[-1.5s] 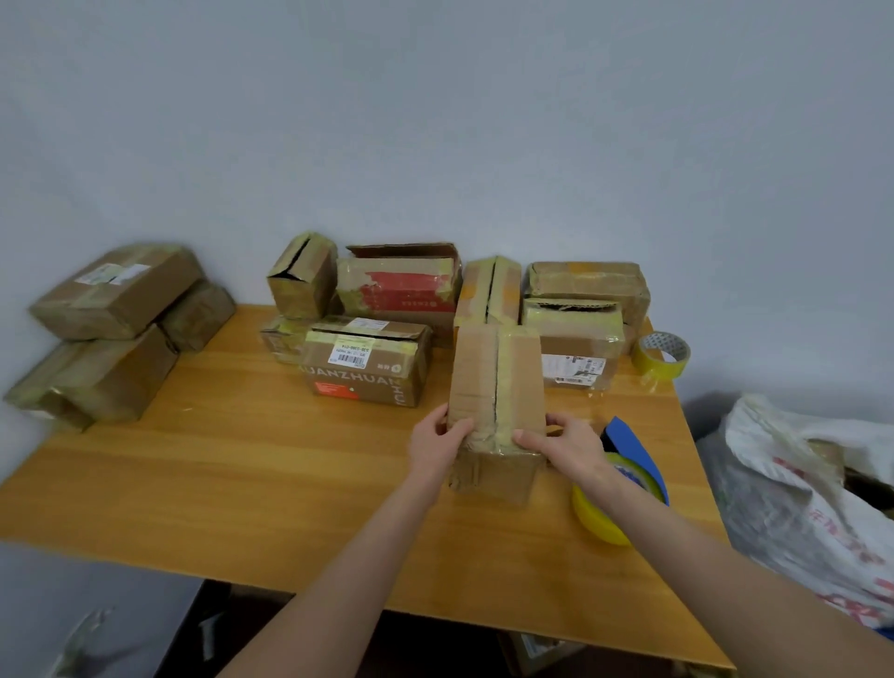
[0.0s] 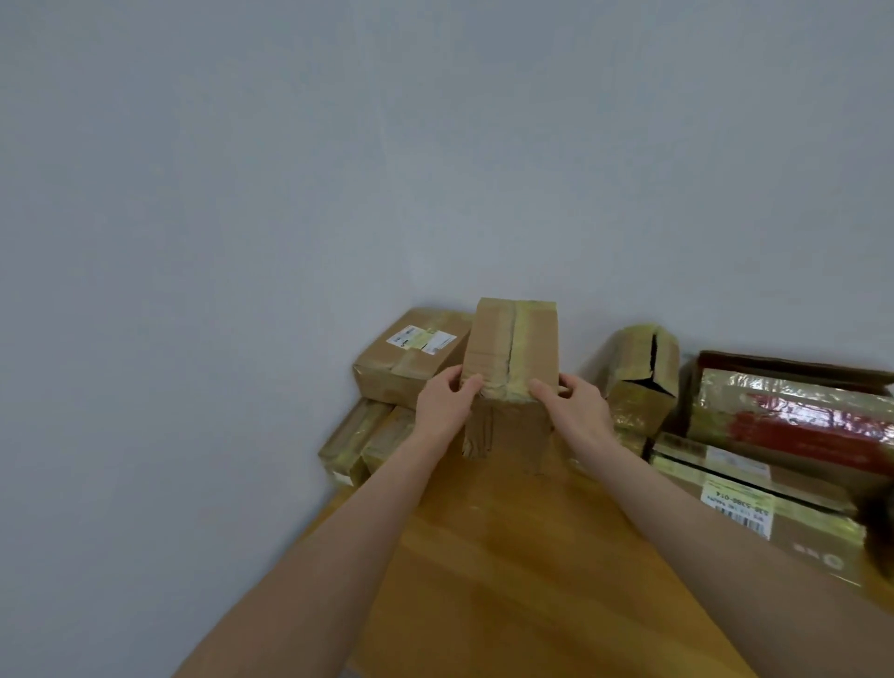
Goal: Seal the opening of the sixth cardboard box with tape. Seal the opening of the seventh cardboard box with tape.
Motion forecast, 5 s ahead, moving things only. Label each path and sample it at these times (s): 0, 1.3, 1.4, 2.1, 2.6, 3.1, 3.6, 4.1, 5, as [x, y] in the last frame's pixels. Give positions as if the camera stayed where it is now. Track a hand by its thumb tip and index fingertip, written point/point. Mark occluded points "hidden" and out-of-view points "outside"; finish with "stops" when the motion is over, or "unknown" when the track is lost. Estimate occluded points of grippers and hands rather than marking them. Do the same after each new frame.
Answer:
medium taped cardboard box with white side label: [511, 377] [408, 303] stops
small narrow cardboard box: [641, 377] [641, 377] [641, 377] [644, 375] [659, 351] [837, 409] outside outside outside
left hand: [480, 371]/[468, 360] [521, 324]/[527, 306] [555, 346]/[562, 329] [645, 375]/[623, 355] [652, 340]/[656, 340] [853, 406]/[814, 391] outside outside outside
right hand: [527, 376]/[542, 375] [552, 338]/[582, 325] [592, 353]/[626, 341] [681, 404]/[702, 392] [695, 356]/[707, 359] outside outside outside outside

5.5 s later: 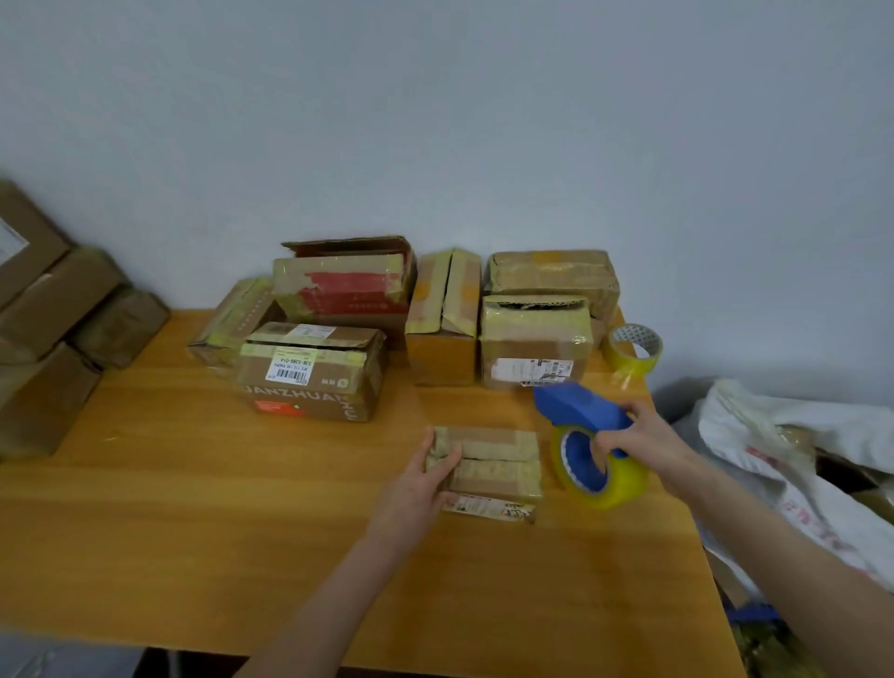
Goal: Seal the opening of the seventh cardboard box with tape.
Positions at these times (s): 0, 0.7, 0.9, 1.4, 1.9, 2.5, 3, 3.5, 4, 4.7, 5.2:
small narrow cardboard box: [486, 472] [483, 481] [483, 481] [483, 481] [483, 481] [498, 478] [491, 477] [497, 479] [481, 469] [461, 466] [459, 466]
blue tape dispenser with yellowish tape roll: [592, 445] [491, 436] [494, 438] [498, 438] [527, 440] [527, 438] [520, 434] [530, 434] [552, 441] [532, 450] [556, 461]
left hand: [454, 491]/[461, 439] [417, 406]/[431, 426] [442, 410]/[449, 439] [417, 419]/[422, 432] [403, 444]/[404, 460] [471, 483]/[456, 417] [456, 482]/[449, 425] [482, 480]/[472, 426] [448, 470]/[447, 419] [452, 476]/[452, 419] [475, 479]/[455, 421]
right hand: [589, 454]/[602, 416] [520, 457]/[512, 406] [522, 461]/[515, 407] [520, 453]/[498, 395] [535, 447]/[515, 398] [522, 446]/[508, 400] [514, 444]/[503, 394] [526, 443]/[514, 396] [548, 450]/[534, 409] [519, 465]/[520, 410] [562, 480]/[544, 421]

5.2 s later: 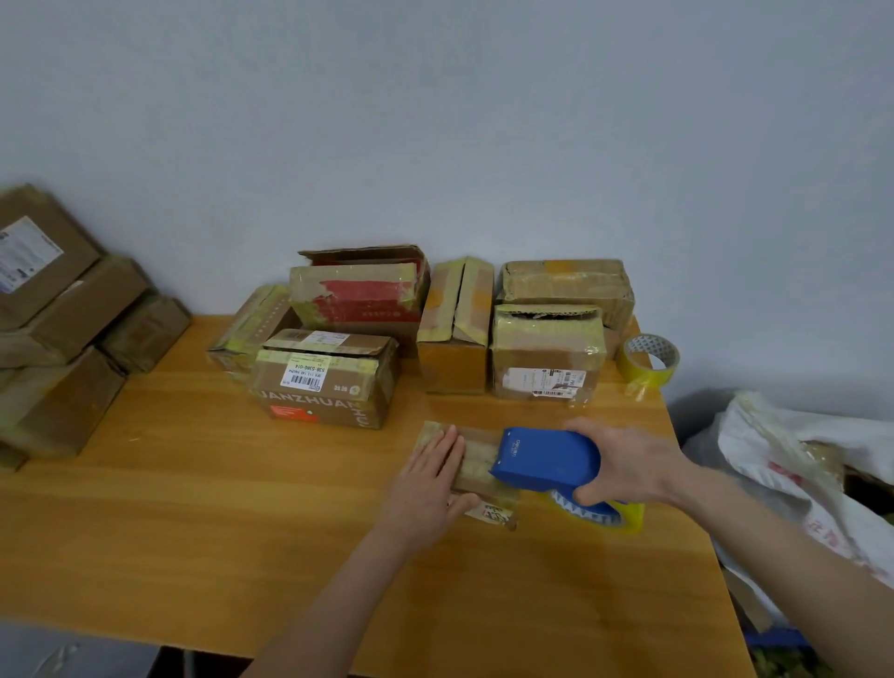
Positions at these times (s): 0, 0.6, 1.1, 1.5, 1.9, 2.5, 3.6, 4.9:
small narrow cardboard box: [468, 475] [467, 474] [471, 473] [471, 474] [471, 473] [471, 473] [503, 446] [500, 452]
blue tape dispenser with yellowish tape roll: [564, 474] [566, 477] [592, 500] [606, 505] [601, 513] [604, 517] [610, 444] [574, 440]
left hand: [482, 490]/[464, 430] [486, 477]/[480, 430] [497, 473]/[487, 424] [516, 484]/[514, 437] [512, 478]/[513, 437] [511, 483]/[513, 442] [508, 491]/[528, 433] [497, 416]/[499, 425]
right hand: [571, 494]/[554, 433] [571, 498]/[549, 435] [595, 520]/[575, 453] [615, 530]/[588, 457] [603, 533]/[580, 474] [582, 521]/[576, 484] [597, 451]/[616, 416] [586, 470]/[561, 412]

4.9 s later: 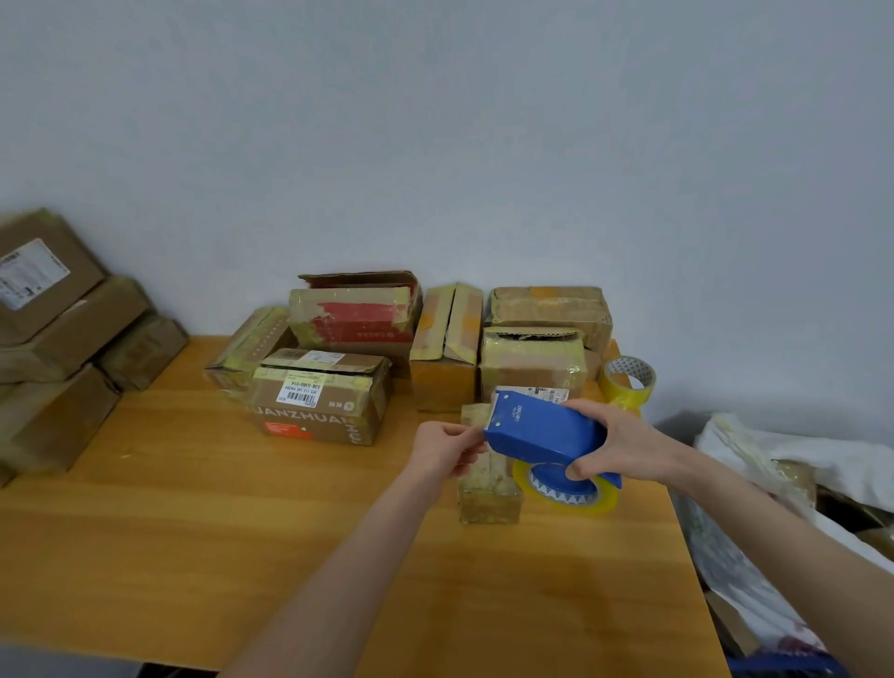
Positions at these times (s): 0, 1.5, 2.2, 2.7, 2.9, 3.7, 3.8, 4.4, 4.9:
blue tape dispenser with yellowish tape roll: [555, 447] [583, 500] [575, 505] [600, 508] [608, 512] [593, 520] [625, 535] [571, 501] [585, 489]
left hand: [485, 427]/[486, 436] [431, 472]/[435, 485] [481, 482]/[481, 443] [472, 513]/[504, 459] [475, 513]/[505, 460] [478, 520]/[506, 458] [476, 516]/[506, 458] [499, 531]/[508, 462] [466, 476]/[456, 453]
right hand: [565, 474]/[543, 422] [589, 526]/[568, 471] [566, 528]/[562, 476] [599, 531]/[586, 468] [608, 534]/[593, 472] [576, 531]/[575, 497] [595, 539]/[598, 509] [570, 463]/[579, 477] [495, 480]/[523, 447]

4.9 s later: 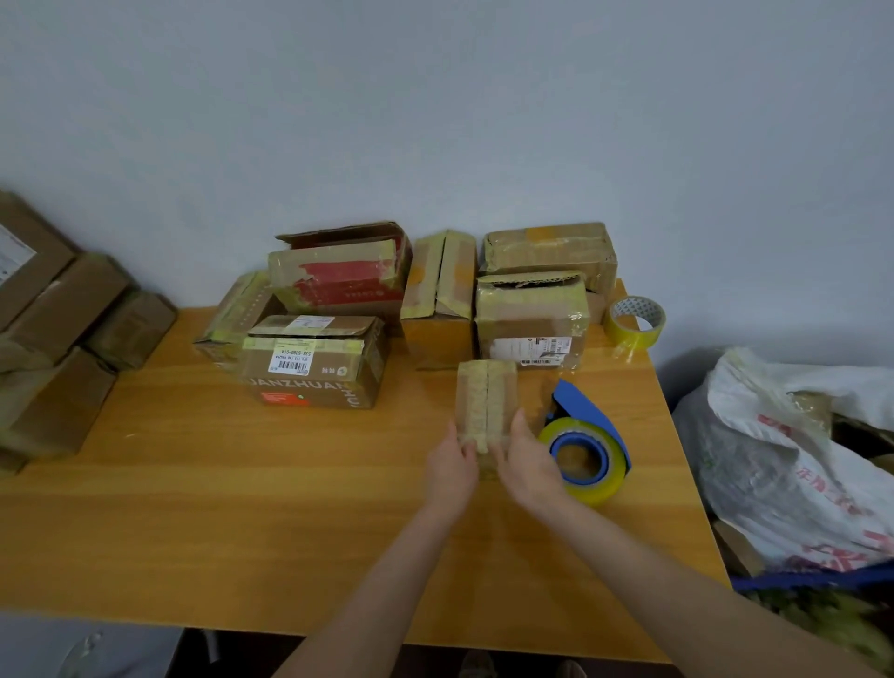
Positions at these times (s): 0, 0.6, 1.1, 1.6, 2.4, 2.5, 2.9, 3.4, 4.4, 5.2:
small narrow cardboard box: [486, 414] [488, 418] [485, 413] [487, 411] [477, 434] [471, 434] [490, 429] [483, 425] stops
blue tape dispenser with yellowish tape roll: [584, 447] [584, 447] [584, 447] [584, 447] [584, 447] [584, 447] [576, 451] [560, 454] [536, 421] [536, 436]
left hand: [466, 436]/[454, 412] [458, 447]/[450, 441] [476, 456]/[454, 425] [465, 462]/[457, 389] [438, 424]/[467, 379] [441, 425]/[419, 382] [485, 441]/[466, 396] [485, 473]/[470, 406] [467, 400]/[476, 405] [464, 417]/[469, 421]
right hand: [496, 437]/[524, 402] [502, 446]/[519, 405] [492, 450]/[508, 411] [496, 455]/[506, 418] [495, 454]/[507, 399] [485, 460]/[505, 411] [563, 426]/[590, 392] [555, 450]/[579, 452] [557, 456]/[545, 407] [558, 470]/[537, 406]

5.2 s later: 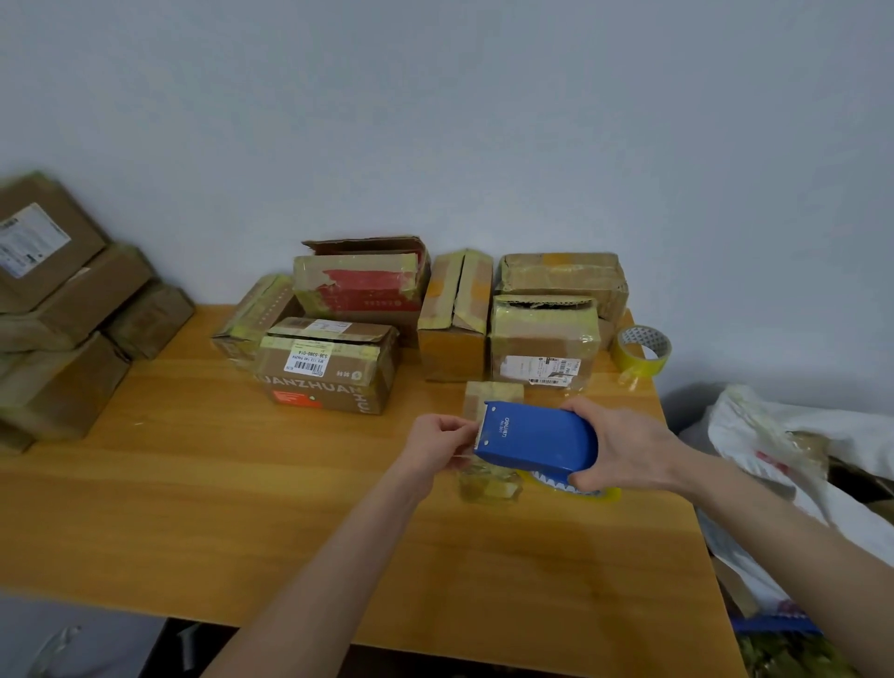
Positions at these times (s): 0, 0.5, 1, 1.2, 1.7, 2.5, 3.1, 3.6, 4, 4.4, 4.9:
blue tape dispenser with yellowish tape roll: [548, 447] [602, 476] [576, 477] [572, 481] [580, 481] [619, 494] [611, 509] [589, 465] [593, 468] [600, 464] [600, 464]
left hand: [478, 425]/[482, 430] [428, 447]/[427, 457] [438, 449]/[438, 461] [449, 452]/[438, 434] [495, 492]/[505, 439] [489, 495]/[507, 438] [489, 495]/[507, 439] [503, 495]/[507, 437] [447, 465]/[436, 428] [474, 462]/[457, 432] [453, 457]/[450, 453]
right hand: [568, 482]/[550, 419] [625, 509]/[602, 450] [596, 510]/[588, 464] [591, 516]/[588, 472] [582, 510]/[565, 430] [631, 519]/[595, 444] [588, 515]/[566, 472] [584, 447]/[593, 437] [596, 442]/[611, 428] [498, 460]/[525, 416] [511, 466]/[526, 430]

